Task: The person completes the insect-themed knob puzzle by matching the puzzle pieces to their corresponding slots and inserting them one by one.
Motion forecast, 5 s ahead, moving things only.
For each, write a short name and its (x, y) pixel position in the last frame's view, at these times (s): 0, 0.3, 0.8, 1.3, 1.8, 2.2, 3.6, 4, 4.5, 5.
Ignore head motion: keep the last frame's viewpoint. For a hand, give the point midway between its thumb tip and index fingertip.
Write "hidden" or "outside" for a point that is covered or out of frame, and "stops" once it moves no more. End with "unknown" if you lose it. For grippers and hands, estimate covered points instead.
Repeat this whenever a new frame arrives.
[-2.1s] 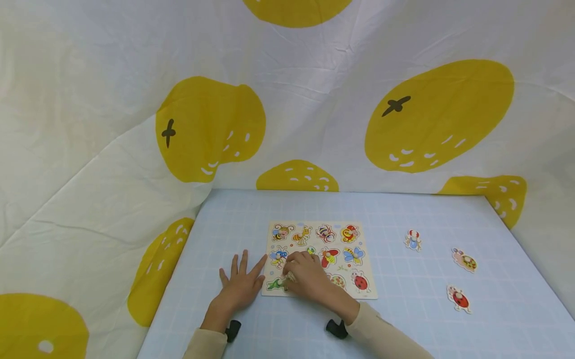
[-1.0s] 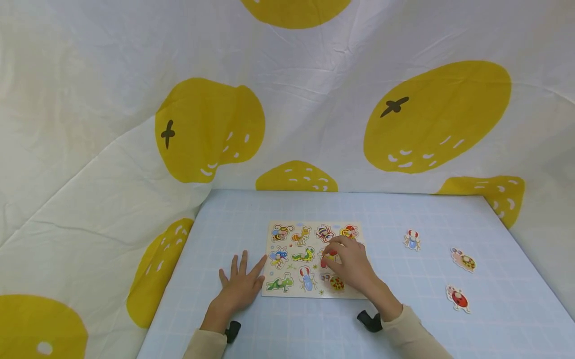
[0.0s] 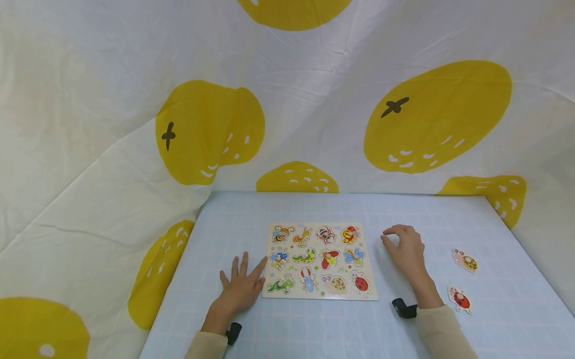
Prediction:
blue stag beetle puzzle piece: (412, 240) (412, 240) (413, 240) (413, 240) (413, 241) (410, 240) (369, 240) (352, 244) (334, 252) (317, 261)
right hand: (386, 237) (402, 232) (415, 238) (420, 242) (418, 244) (415, 243) (370, 243) (353, 250) (332, 258) (316, 267)

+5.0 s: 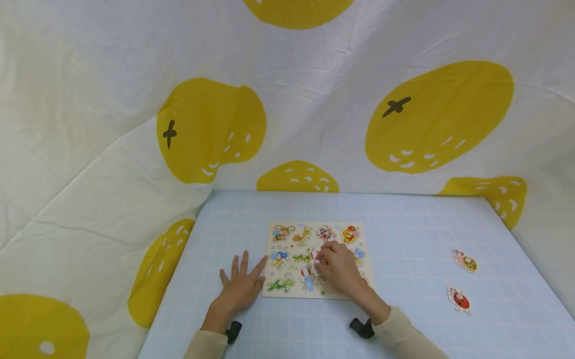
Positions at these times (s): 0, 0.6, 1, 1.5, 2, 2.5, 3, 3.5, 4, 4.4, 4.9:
blue stag beetle puzzle piece: (317, 260) (307, 274) (308, 279) stops
right hand: (316, 267) (307, 278) (306, 283) (306, 284) (306, 284) (306, 283) (317, 268) (343, 251) (374, 240) (399, 236) (428, 242)

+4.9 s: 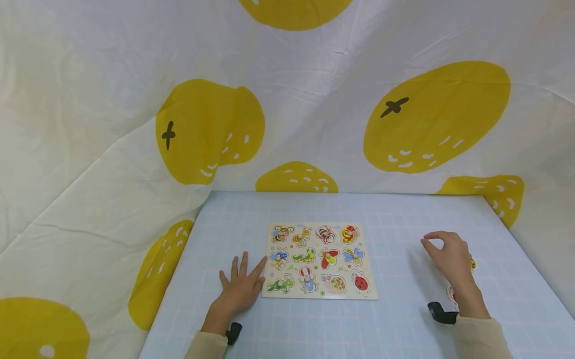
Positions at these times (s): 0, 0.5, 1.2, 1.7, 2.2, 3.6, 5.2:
pink and yellow snail puzzle piece: (471, 262) (471, 262) (471, 262) (463, 259) (463, 258) (424, 251) (366, 261)
right hand: (427, 241) (454, 249) (471, 260) (471, 264) (471, 264) (431, 254) (370, 265)

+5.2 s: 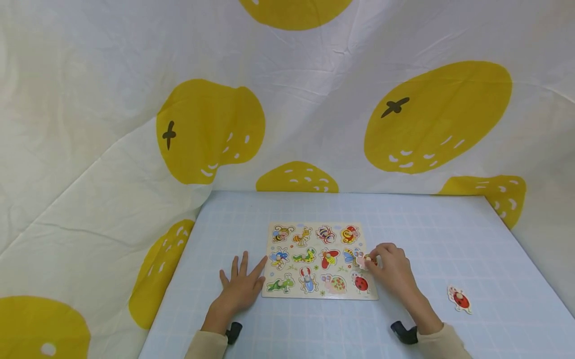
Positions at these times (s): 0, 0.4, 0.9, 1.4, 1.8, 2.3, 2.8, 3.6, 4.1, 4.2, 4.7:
pink and yellow snail puzzle piece: (366, 261) (350, 268) (336, 279) (334, 282) stops
right hand: (370, 265) (353, 271) (339, 282) (335, 287) (337, 287) (336, 287) (335, 286) (346, 277) (368, 267) (373, 266) (410, 263)

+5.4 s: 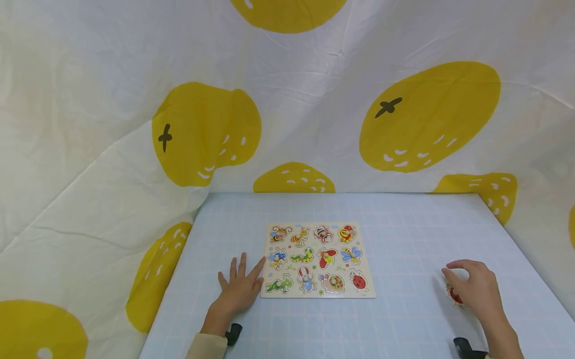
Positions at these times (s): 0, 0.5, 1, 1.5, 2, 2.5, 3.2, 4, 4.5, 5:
red ladybug puzzle piece: (456, 295) (456, 295) (456, 294) (452, 292) (433, 285) (408, 280) (380, 278) (360, 282) stops
right hand: (449, 272) (456, 293) (456, 302) (454, 299) (434, 288) (410, 283) (380, 281) (364, 283) stops

